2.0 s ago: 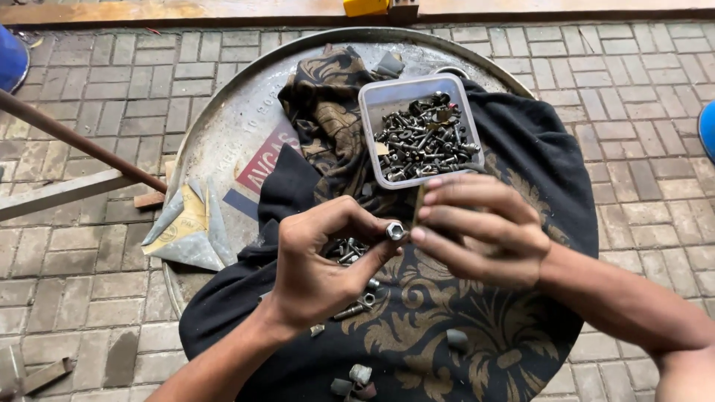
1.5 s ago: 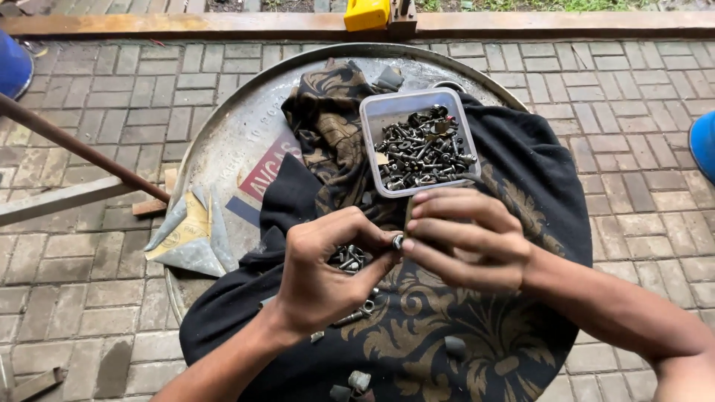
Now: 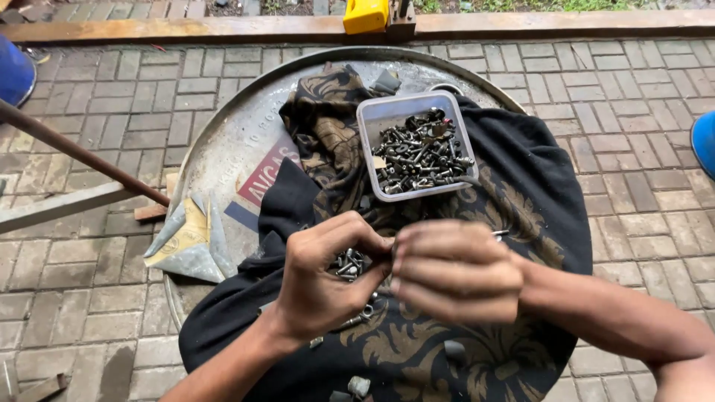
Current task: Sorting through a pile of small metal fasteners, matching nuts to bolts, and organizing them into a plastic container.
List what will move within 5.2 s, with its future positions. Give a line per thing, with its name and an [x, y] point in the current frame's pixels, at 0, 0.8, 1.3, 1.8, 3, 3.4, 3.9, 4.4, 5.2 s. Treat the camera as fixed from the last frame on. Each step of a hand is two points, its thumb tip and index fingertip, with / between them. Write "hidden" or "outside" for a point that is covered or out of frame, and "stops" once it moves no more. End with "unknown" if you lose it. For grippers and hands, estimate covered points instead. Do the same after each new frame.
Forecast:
small folded piece of sandpaper: hidden [399, 231] [405, 217] [405, 220] hidden hidden [400, 221] [399, 213] [388, 254]
left hand: [392, 255]/[385, 261] [398, 256]/[386, 256] [396, 252]/[398, 242] [390, 250]/[396, 238] [385, 246]/[392, 243] [381, 249]/[392, 244] [390, 248]/[393, 242] [394, 249]/[389, 247] [379, 252]/[391, 248]
right hand: [401, 308]/[390, 290] [410, 275]/[395, 259] [421, 249]/[399, 242] [432, 268]/[399, 251] [401, 273]/[394, 263] [400, 277]/[393, 262] [427, 287]/[396, 255] [414, 272]/[393, 247] [427, 330]/[379, 304]

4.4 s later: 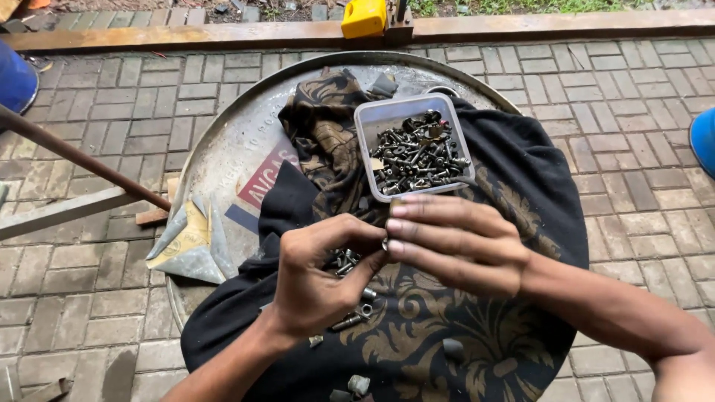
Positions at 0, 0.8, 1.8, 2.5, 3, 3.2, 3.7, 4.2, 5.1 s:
small folded piece of sandpaper: [394, 212] [384, 252] [398, 221] [398, 225] [399, 218] [397, 220] [398, 224] [396, 234] [403, 224]
left hand: [391, 248]/[386, 245] [377, 251]/[387, 247] [392, 251]/[390, 248] [391, 255]/[393, 248] [397, 255]/[394, 250] [397, 257]/[395, 249] [392, 257]/[391, 251] [385, 256]/[392, 248] [381, 260]/[398, 250]
right hand: [410, 269]/[389, 245] [422, 324]/[376, 301] [402, 273]/[386, 256] [407, 277]/[392, 258] [417, 263]/[396, 249] [412, 269]/[394, 251] [415, 276]/[392, 258] [395, 277]/[393, 271] [404, 273]/[395, 261]

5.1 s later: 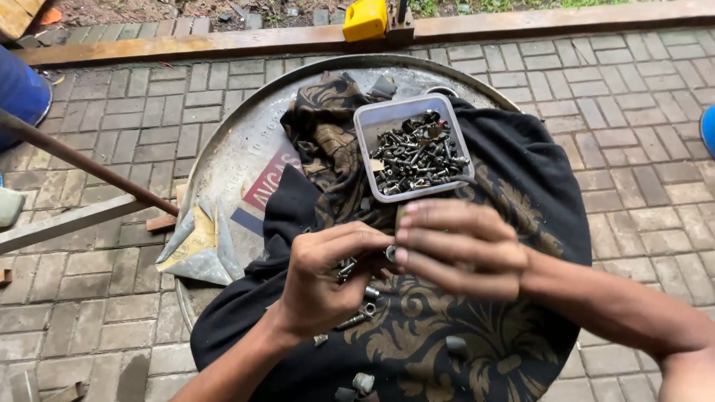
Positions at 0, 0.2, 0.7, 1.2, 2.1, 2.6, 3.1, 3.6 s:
small folded piece of sandpaper: [400, 221] [402, 221] [399, 226] [392, 246] [397, 220] [389, 235] [388, 251] [384, 252]
left hand: [381, 258]/[397, 247] [378, 260]/[399, 250] [364, 262]/[395, 246] [364, 261]/[392, 250] [383, 252]/[392, 245] [390, 255]/[376, 258] [390, 256]/[376, 260] [384, 257]/[381, 258]
right hand: [402, 269]/[392, 258] [411, 261]/[398, 254] [409, 279]/[392, 265] [397, 296]/[389, 288] [399, 266]/[391, 254] [394, 282]/[389, 272] [395, 305]/[380, 296] [390, 299]/[383, 297]

